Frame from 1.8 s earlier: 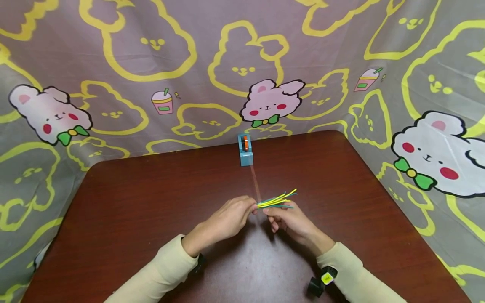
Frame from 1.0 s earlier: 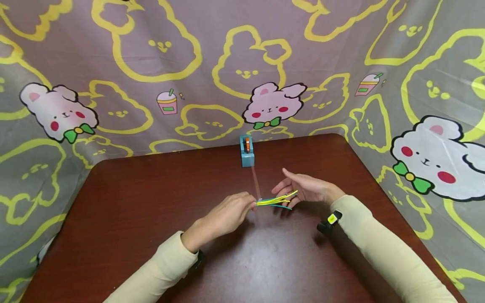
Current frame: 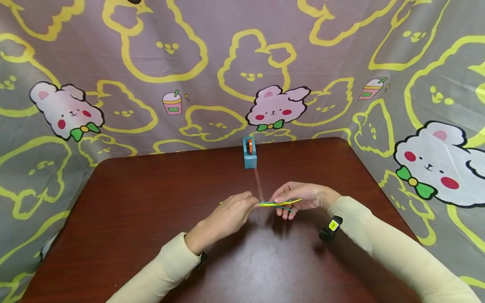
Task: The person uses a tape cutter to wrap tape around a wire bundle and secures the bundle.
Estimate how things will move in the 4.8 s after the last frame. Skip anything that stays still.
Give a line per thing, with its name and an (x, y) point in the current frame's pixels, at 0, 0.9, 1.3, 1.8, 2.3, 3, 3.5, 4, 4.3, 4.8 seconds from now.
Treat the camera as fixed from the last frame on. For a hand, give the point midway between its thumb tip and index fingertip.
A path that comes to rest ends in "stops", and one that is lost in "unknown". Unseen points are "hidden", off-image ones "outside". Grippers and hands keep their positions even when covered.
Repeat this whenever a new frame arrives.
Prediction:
left hand: (258, 209) (258, 210) (251, 202) (250, 200) (250, 207) (250, 204) (250, 203) (249, 203) (250, 203) (248, 197)
right hand: (274, 205) (271, 207) (270, 207) (268, 206) (267, 205) (271, 182) (266, 194) (265, 200) stops

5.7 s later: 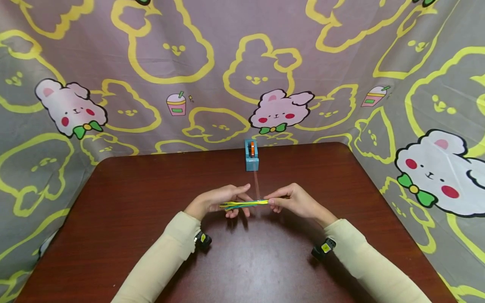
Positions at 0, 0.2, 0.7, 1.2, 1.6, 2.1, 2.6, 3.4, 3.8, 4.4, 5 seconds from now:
right hand: (268, 202) (268, 202) (267, 200) (274, 176) (265, 193) (266, 201) (266, 200) (267, 199) (267, 198) (267, 183) (265, 191)

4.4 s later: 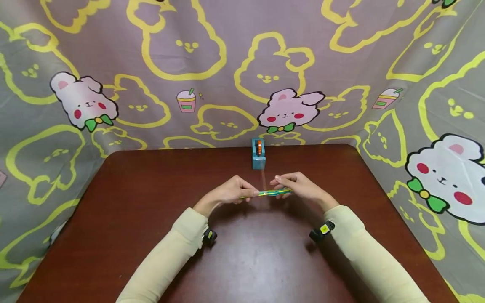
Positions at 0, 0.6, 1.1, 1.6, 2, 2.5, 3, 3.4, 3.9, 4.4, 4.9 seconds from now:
left hand: (258, 195) (258, 196) (258, 196) (256, 196) (251, 184) (252, 192) (253, 194) (254, 192) (255, 192) (255, 192) (255, 188)
right hand: (274, 182) (272, 190) (271, 196) (271, 196) (270, 194) (269, 195) (270, 191) (271, 178) (269, 182) (270, 193) (271, 190)

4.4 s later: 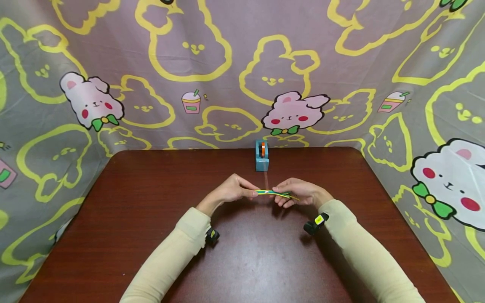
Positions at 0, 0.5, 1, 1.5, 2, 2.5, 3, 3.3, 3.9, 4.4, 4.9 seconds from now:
left hand: (259, 194) (258, 190) (256, 179) (260, 186) (261, 192) (261, 190) (259, 189) (260, 190) (260, 189) (254, 179) (256, 180)
right hand: (273, 194) (274, 192) (274, 191) (274, 191) (274, 191) (279, 170) (277, 179) (277, 183) stops

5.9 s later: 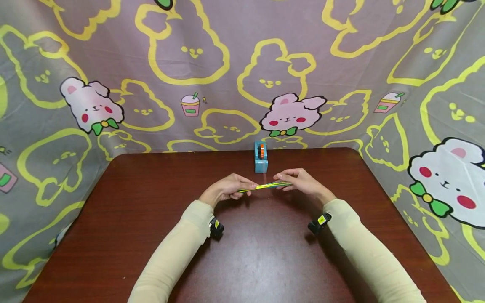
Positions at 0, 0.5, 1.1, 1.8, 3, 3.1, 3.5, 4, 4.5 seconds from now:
left hand: (257, 187) (256, 187) (256, 187) (252, 177) stops

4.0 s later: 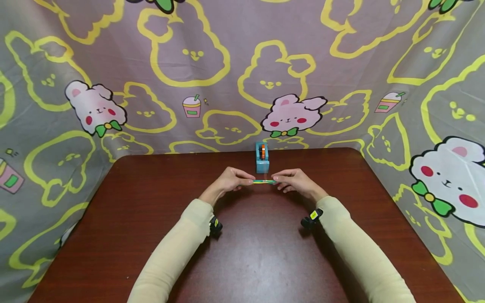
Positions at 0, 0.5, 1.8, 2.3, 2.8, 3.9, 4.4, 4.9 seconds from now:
left hand: (253, 181) (254, 180) (256, 172) (257, 177) (257, 178) (256, 177) (256, 178) (252, 170)

